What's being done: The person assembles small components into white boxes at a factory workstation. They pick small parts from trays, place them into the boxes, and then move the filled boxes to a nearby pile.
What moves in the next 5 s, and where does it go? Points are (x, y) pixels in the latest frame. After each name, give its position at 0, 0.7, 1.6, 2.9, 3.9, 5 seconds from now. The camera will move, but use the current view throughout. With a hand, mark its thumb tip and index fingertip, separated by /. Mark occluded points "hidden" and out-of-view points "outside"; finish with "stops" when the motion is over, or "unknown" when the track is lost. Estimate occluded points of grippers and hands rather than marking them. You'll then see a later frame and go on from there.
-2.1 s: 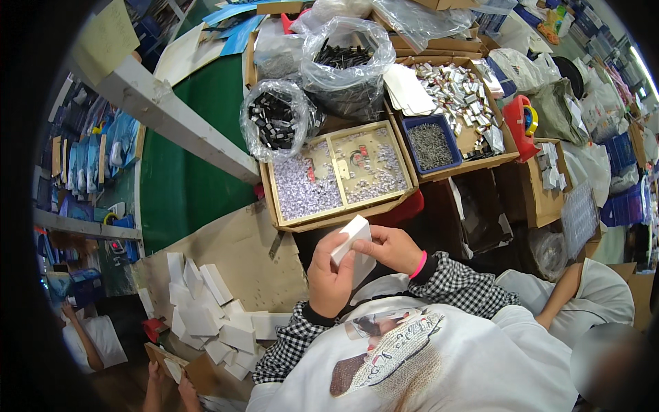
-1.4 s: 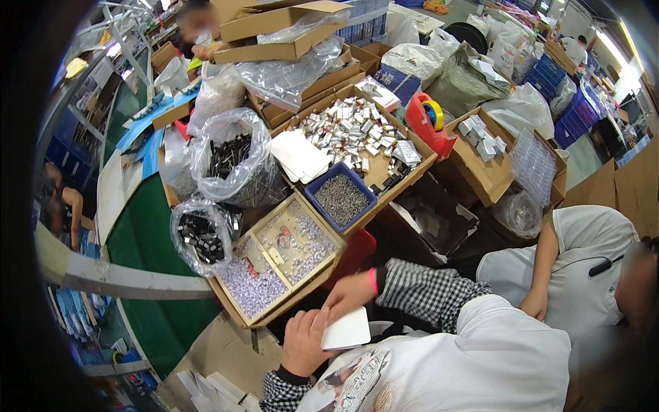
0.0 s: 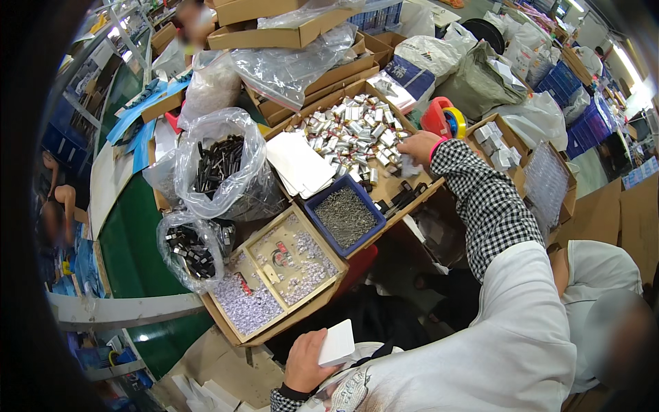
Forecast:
small white cardboard box: (336, 343) (339, 341) (336, 343) (332, 344) (321, 330) (304, 370)
left hand: (338, 363)/(325, 331) (338, 360)/(327, 332) (336, 362)/(326, 334) (330, 364)/(318, 335) (334, 350)/(303, 320) (295, 389)/(302, 349)
right hand: (414, 159)/(406, 153) (433, 173)/(426, 167) (419, 183)/(425, 164) (420, 171)/(422, 173) (395, 167)/(392, 163) (303, 368)/(291, 365)

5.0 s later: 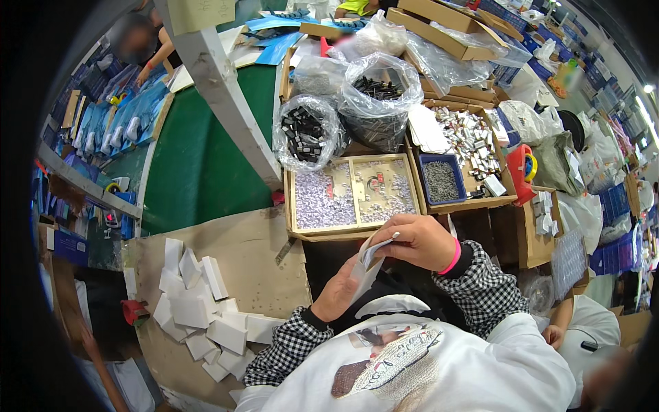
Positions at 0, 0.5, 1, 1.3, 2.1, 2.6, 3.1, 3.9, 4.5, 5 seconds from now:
small white cardboard box: (366, 268) (364, 270) (362, 268) (363, 268) (346, 255) (333, 247) (314, 251) (330, 253) (340, 259) (336, 258)
bunch of small black plastic parts: hidden hidden hidden hidden (371, 103) (302, 137) (291, 141) (324, 235) hidden hidden
left hand: (352, 278)/(369, 252) (348, 283)/(366, 255) (341, 275)/(369, 255) (360, 289)/(374, 263) (356, 276)/(350, 253) (344, 268)/(339, 243) (329, 272)/(321, 245) (346, 270)/(336, 244) (357, 277)/(341, 247) (354, 275)/(341, 248)
right hand: (384, 252)/(376, 244) (382, 259)/(374, 247) (387, 263)/(381, 240) (381, 256)/(373, 249) (371, 103)/(383, 98) (310, 140)/(311, 137) (293, 161)/(296, 155) (332, 237)/(322, 228) (345, 246)/(345, 229) (358, 240)/(352, 236)

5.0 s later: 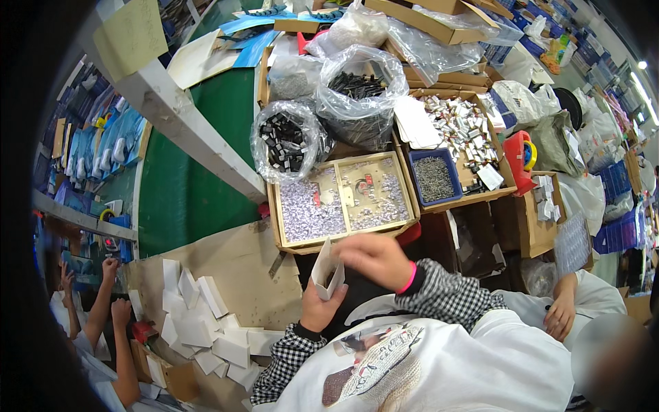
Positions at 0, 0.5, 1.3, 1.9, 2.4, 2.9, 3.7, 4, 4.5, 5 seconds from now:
small white cardboard box: (327, 272) (322, 271) (313, 275) (306, 275) (300, 275) (318, 272) (332, 270) (331, 270) (343, 278) (340, 291)
left hand: (347, 288)/(332, 261) (339, 289)/(324, 265) (327, 291)/(315, 268) (323, 291)/(308, 267) (317, 291)/(302, 269) (335, 281)/(317, 253) (347, 288)/(339, 260) (348, 289)/(340, 262) (360, 299)/(349, 266) (312, 294)/(352, 269)
right hand: (345, 258)/(339, 253) (356, 201)/(360, 201) (363, 199)/(368, 194) (337, 198)/(337, 195) (320, 203)/(321, 199) (317, 266)/(318, 253) (430, 189)/(433, 188) (436, 181)/(438, 181) (348, 279)/(348, 269) (356, 275)/(347, 259)

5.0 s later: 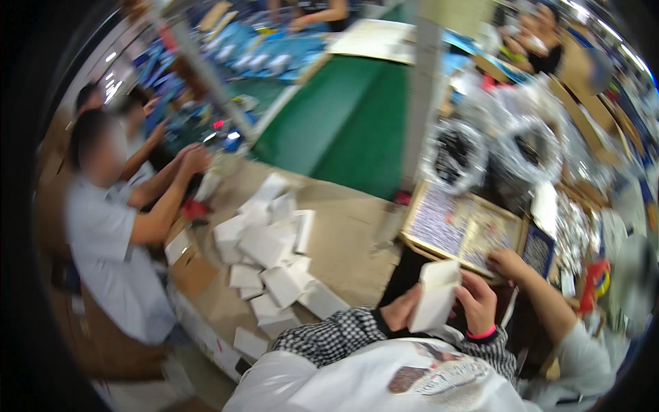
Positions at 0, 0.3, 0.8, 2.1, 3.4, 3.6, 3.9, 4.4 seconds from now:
small white cardboard box: (435, 296) (426, 301) (433, 306) (439, 314) (440, 322) (438, 323) (438, 324) (433, 310)
left hand: (418, 283)/(450, 285) (419, 283)/(447, 288) (424, 287)/(439, 274) (440, 301)/(448, 282) (433, 317)/(443, 304) (433, 316)/(441, 303) (429, 307)/(434, 301) (434, 292)/(435, 286)
right hand: (455, 290)/(457, 274) (451, 291)/(449, 280) (455, 290)/(455, 275) (453, 303)/(450, 291) (456, 320)/(460, 304) (455, 321)/(457, 308) (462, 314)/(460, 307) (516, 303)/(510, 301)

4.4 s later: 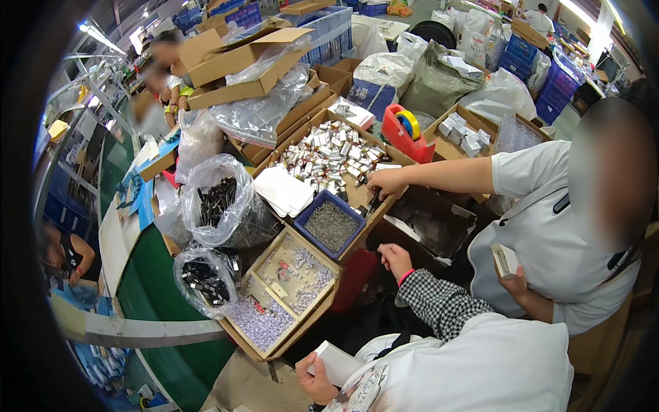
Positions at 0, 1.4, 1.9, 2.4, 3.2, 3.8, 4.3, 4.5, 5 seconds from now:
small white cardboard box: (338, 365) (335, 360) (335, 361) (333, 359) (328, 364) (330, 365) outside hidden hidden
piece of clear tape: hidden (428, 146) (428, 154) (342, 284) (325, 353) hidden hidden hidden hidden
left hand: (319, 361)/(314, 357) (321, 353)/(312, 346) (323, 357)/(311, 348) (324, 356)/(314, 350) (328, 366)/(310, 358) (315, 363)/(305, 360) outside outside outside
right hand: (381, 245)/(377, 251) (438, 136)/(435, 139) (433, 154)/(430, 154) (349, 285)/(340, 280) (324, 353)/(324, 337) (333, 365)/(323, 352) (316, 350)/(315, 350) (307, 329)/(305, 330) (297, 188)/(307, 175)

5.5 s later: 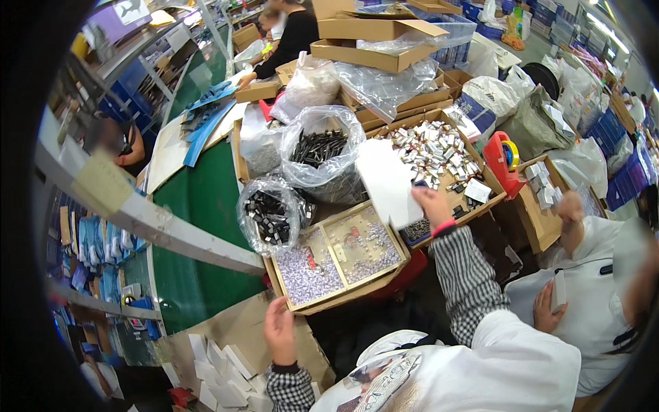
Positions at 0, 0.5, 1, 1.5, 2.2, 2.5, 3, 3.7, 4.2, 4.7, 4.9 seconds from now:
small white cardboard box: (389, 183) (343, 325) (366, 344) (370, 358) (367, 322) (370, 314) (372, 316) (368, 328) (370, 330) (373, 329) (376, 335)
left hand: (287, 315)/(278, 300) (341, 348)/(362, 302) (368, 372)/(381, 323) (352, 390)/(394, 348) (367, 330)/(346, 304) (367, 331)/(349, 309) (370, 331)/(361, 315) (360, 336)/(339, 315) (351, 331)/(347, 327) (353, 323)/(348, 307) (352, 321)/(349, 308)
right hand: (413, 191)/(409, 193) (373, 310)/(370, 298) (378, 351)/(381, 332) (395, 351)/(373, 342) (393, 329)/(373, 310) (389, 313)/(377, 298) (385, 310)/(374, 293) (387, 322)/(377, 298) (378, 315)/(373, 309) (382, 310)/(372, 295) (381, 311)/(374, 299)

